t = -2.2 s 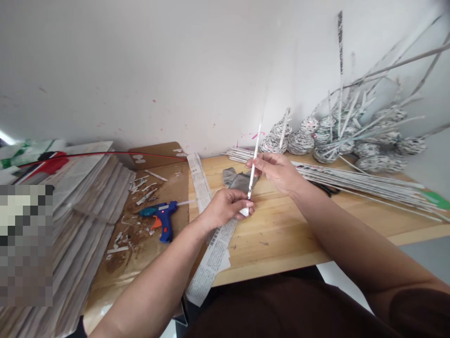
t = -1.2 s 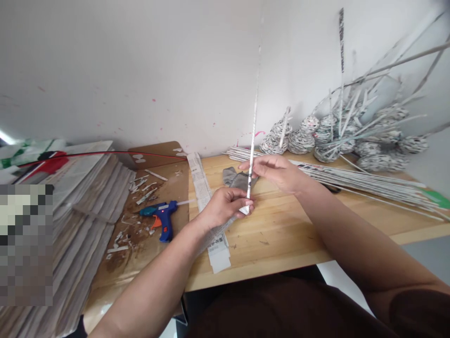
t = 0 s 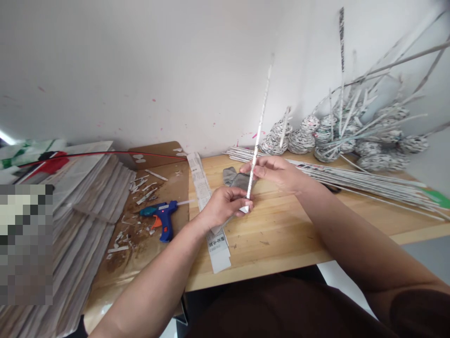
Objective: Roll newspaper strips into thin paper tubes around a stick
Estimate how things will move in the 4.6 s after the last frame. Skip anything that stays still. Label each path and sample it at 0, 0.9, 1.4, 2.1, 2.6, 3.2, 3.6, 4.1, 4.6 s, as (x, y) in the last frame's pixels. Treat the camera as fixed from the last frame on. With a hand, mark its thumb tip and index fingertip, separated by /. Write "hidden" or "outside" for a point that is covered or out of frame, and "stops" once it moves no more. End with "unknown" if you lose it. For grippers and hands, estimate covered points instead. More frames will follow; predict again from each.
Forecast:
thin rolled newspaper tube: (263, 115) (269, 111) (276, 109) (288, 107) (305, 138) (293, 232) (274, 265) (253, 291) (241, 304)
left hand: (254, 203)/(254, 204) (254, 203)/(253, 203) (254, 204)/(253, 202) (251, 200)/(251, 199) (234, 183)/(230, 180) (178, 214)/(181, 215) (146, 236)/(152, 239) (145, 243)/(154, 244) (156, 246)/(166, 247)
right hand: (249, 171)/(245, 171) (251, 167)/(246, 168) (255, 165)/(253, 164) (252, 166)/(253, 167) (257, 163)/(256, 162) (245, 233)/(235, 229) (261, 272)/(256, 263) (240, 299)/(240, 293) (217, 287)/(223, 293)

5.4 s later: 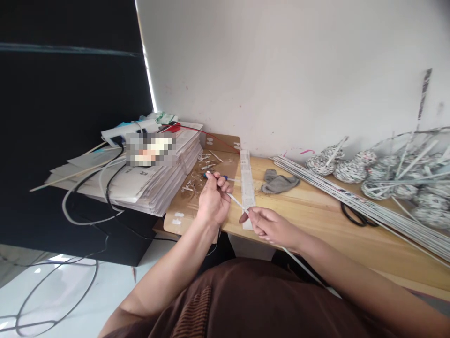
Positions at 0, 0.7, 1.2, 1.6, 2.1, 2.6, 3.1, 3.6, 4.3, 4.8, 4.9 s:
thin rolled newspaper tube: (262, 228) (261, 226) (262, 233) (263, 233) (255, 220) (262, 234) (253, 218) (262, 234) (258, 232) stops
left hand: (209, 171)/(217, 176) (209, 170)/(219, 174) (200, 167)/(215, 173) (200, 166)/(210, 172) (199, 165)/(208, 171) (198, 168)/(208, 172) (197, 168)/(208, 173) (194, 169)/(206, 173) (196, 169)/(206, 173) (197, 170)/(208, 173) (199, 170)/(210, 173)
right hand: (249, 213)/(247, 223) (253, 213)/(248, 225) (253, 220)/(252, 238) (257, 224)/(256, 240) (254, 221)/(254, 232) (250, 220)/(250, 239) (250, 220)/(252, 231) (253, 222)/(253, 244) (247, 223)/(250, 235) (242, 219)/(240, 231) (240, 216)/(239, 226)

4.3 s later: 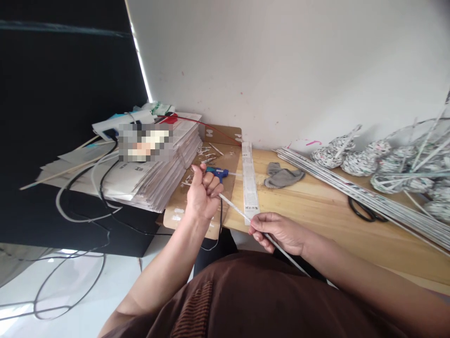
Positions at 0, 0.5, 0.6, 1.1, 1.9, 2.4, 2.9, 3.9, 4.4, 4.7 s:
thin rolled newspaper tube: (262, 231) (262, 232) (262, 229) (260, 227) (260, 221) (261, 220) (265, 217) (282, 217) (275, 218) (276, 218)
left hand: (194, 164)/(205, 168) (196, 164)/(208, 168) (198, 165)/(210, 168) (222, 176)/(219, 160) (224, 182)/(228, 185) (224, 181)/(228, 182) (223, 179)/(227, 180) (210, 182)/(217, 182) stops
right hand: (250, 221)/(253, 232) (245, 217)/(242, 228) (242, 213)/(242, 223) (233, 203)/(232, 209) (238, 203)/(240, 211) (244, 208)/(245, 215) (256, 213)/(255, 222) (258, 211)/(255, 213) (254, 211)/(253, 216) (251, 208)/(253, 216)

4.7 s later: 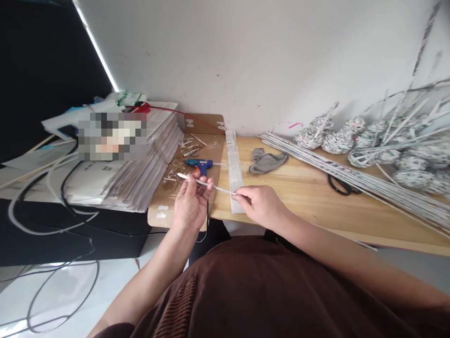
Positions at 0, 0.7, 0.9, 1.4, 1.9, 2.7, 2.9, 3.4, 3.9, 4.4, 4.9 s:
thin rolled newspaper tube: (259, 203) (254, 197) (253, 207) (255, 205) (254, 210) (255, 209) (255, 214) (253, 213) stops
left hand: (190, 176)/(198, 176) (178, 176)/(186, 174) (177, 175)/(186, 172) (177, 174)/(186, 171) (177, 173)/(185, 171) (180, 174)/(189, 172) (181, 175)/(190, 172) (183, 176)/(192, 172) (180, 174)/(188, 173) (175, 174)/(184, 172) (180, 175)/(189, 173)
right hand: (234, 197)/(237, 204) (255, 202)/(254, 200) (258, 205)/(258, 216) (258, 212)/(259, 216) (257, 210)/(254, 225) (251, 211)/(249, 215) (252, 209)/(247, 224) (244, 209)/(244, 220) (245, 212)/(245, 217) (256, 211)/(256, 230) (246, 208)/(241, 218)

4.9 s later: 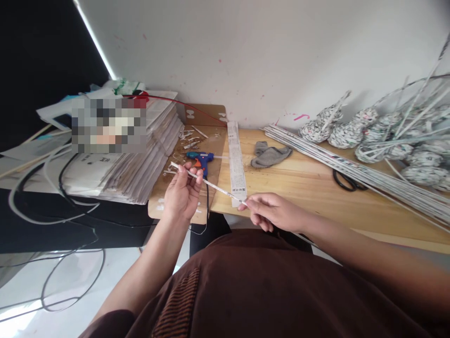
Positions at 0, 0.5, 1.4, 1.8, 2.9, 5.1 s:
thin rolled newspaper tube: (253, 207) (250, 206) (251, 206) (250, 203) (247, 197) hidden
left hand: (181, 167)/(189, 165) (182, 168)/(191, 168) (180, 164)/(189, 164) (172, 163)/(181, 163) (168, 165)/(178, 163) unknown
right hand: (247, 202)/(242, 213) (235, 201)/(236, 209) (244, 200)/(242, 213) (254, 202)/(252, 212) (257, 201)/(259, 209) (196, 190)/(197, 185)

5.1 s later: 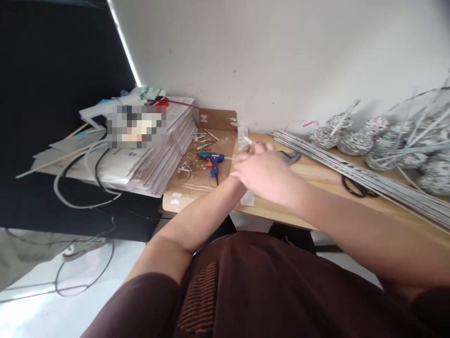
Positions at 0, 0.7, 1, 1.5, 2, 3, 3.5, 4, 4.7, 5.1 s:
thin rolled newspaper tube: hidden (276, 184) (282, 192) (283, 200) (276, 200) (273, 199) stops
right hand: (211, 184)/(210, 180) (276, 194)/(277, 171) (290, 201)/(290, 208) (294, 203)/(286, 216) (279, 205)/(283, 216) (270, 197)/(269, 210) (267, 196)/(271, 208) (266, 198)/(266, 205) (267, 201)/(271, 210) (266, 193)/(262, 206)

